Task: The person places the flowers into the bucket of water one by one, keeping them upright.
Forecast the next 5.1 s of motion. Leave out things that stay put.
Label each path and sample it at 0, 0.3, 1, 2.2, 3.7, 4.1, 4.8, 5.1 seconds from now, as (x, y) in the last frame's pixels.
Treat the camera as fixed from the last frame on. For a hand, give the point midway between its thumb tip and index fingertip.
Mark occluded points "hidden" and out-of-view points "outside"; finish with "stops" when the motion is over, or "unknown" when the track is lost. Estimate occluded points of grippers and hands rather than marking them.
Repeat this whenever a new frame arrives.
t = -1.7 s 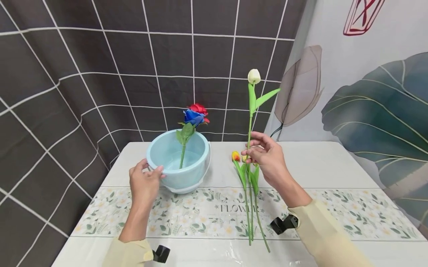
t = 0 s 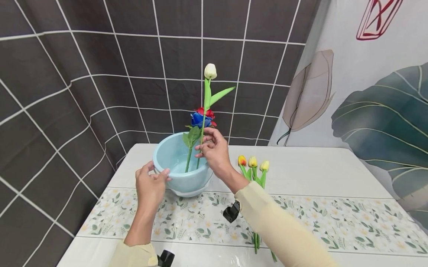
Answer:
white tulip: (206, 108) (199, 112) (188, 136) stops
pale yellow tulip: (263, 184) (263, 184) (263, 184) (263, 184) (263, 184) (263, 184) (266, 196) (265, 197)
right hand: (203, 138) (200, 144) (205, 142) (279, 160) (267, 212) (266, 215) (272, 213) (272, 212)

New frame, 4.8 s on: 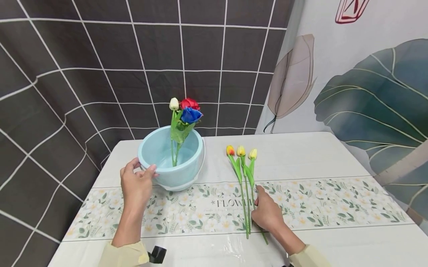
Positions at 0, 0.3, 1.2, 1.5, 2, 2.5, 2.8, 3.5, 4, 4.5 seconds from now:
pale yellow tulip: (252, 187) (252, 187) (256, 186) (259, 179) (259, 157) (243, 125) (229, 112) (202, 101) (185, 112) (175, 131)
right hand: (261, 200) (262, 200) (260, 194) (261, 188) (261, 169) (243, 142) (229, 129) (198, 121) (184, 135) (180, 144)

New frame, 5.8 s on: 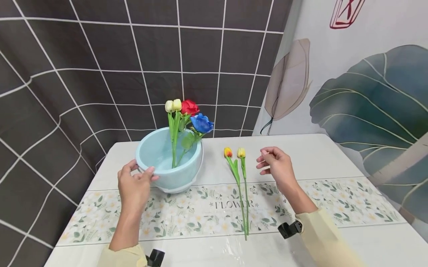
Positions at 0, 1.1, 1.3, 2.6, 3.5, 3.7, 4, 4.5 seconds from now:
yellow tulip: (245, 187) (245, 187) (245, 186) (246, 187) (251, 182) (253, 179) (257, 167) (253, 140)
right hand: (265, 151) (251, 190) (249, 191) (255, 194) (255, 187) (256, 185) (260, 175) (256, 152)

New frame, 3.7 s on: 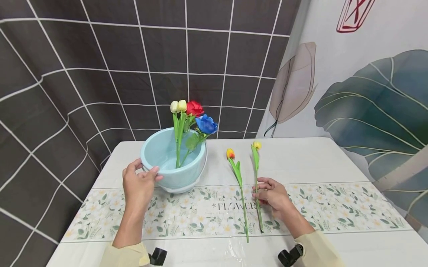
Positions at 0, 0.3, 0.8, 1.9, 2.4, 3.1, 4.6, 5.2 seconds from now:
yellow tulip: (256, 181) (260, 169) (257, 142) (220, 106) (205, 106) (185, 119) (179, 122) (179, 122)
right hand: (259, 187) (264, 177) (260, 154) (213, 122) (199, 124) (188, 140) (257, 165) (249, 186)

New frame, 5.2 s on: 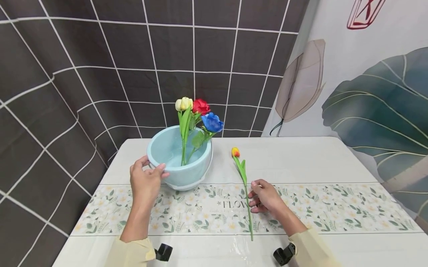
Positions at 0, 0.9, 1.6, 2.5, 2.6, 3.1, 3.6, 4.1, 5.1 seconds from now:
orange-red tulip: (245, 185) (247, 185) (246, 187) (252, 176) (252, 173) (247, 146) (241, 130) (229, 112) (218, 106)
right hand: (254, 185) (251, 196) (254, 197) (254, 182) (254, 178) (250, 158) (243, 143) (228, 129) (214, 122)

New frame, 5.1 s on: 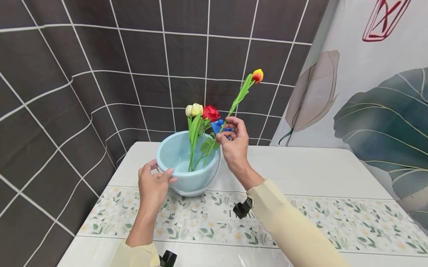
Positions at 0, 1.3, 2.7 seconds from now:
orange-red tulip: (230, 113) (212, 121) (205, 138)
right hand: (224, 128) (208, 142) (219, 142)

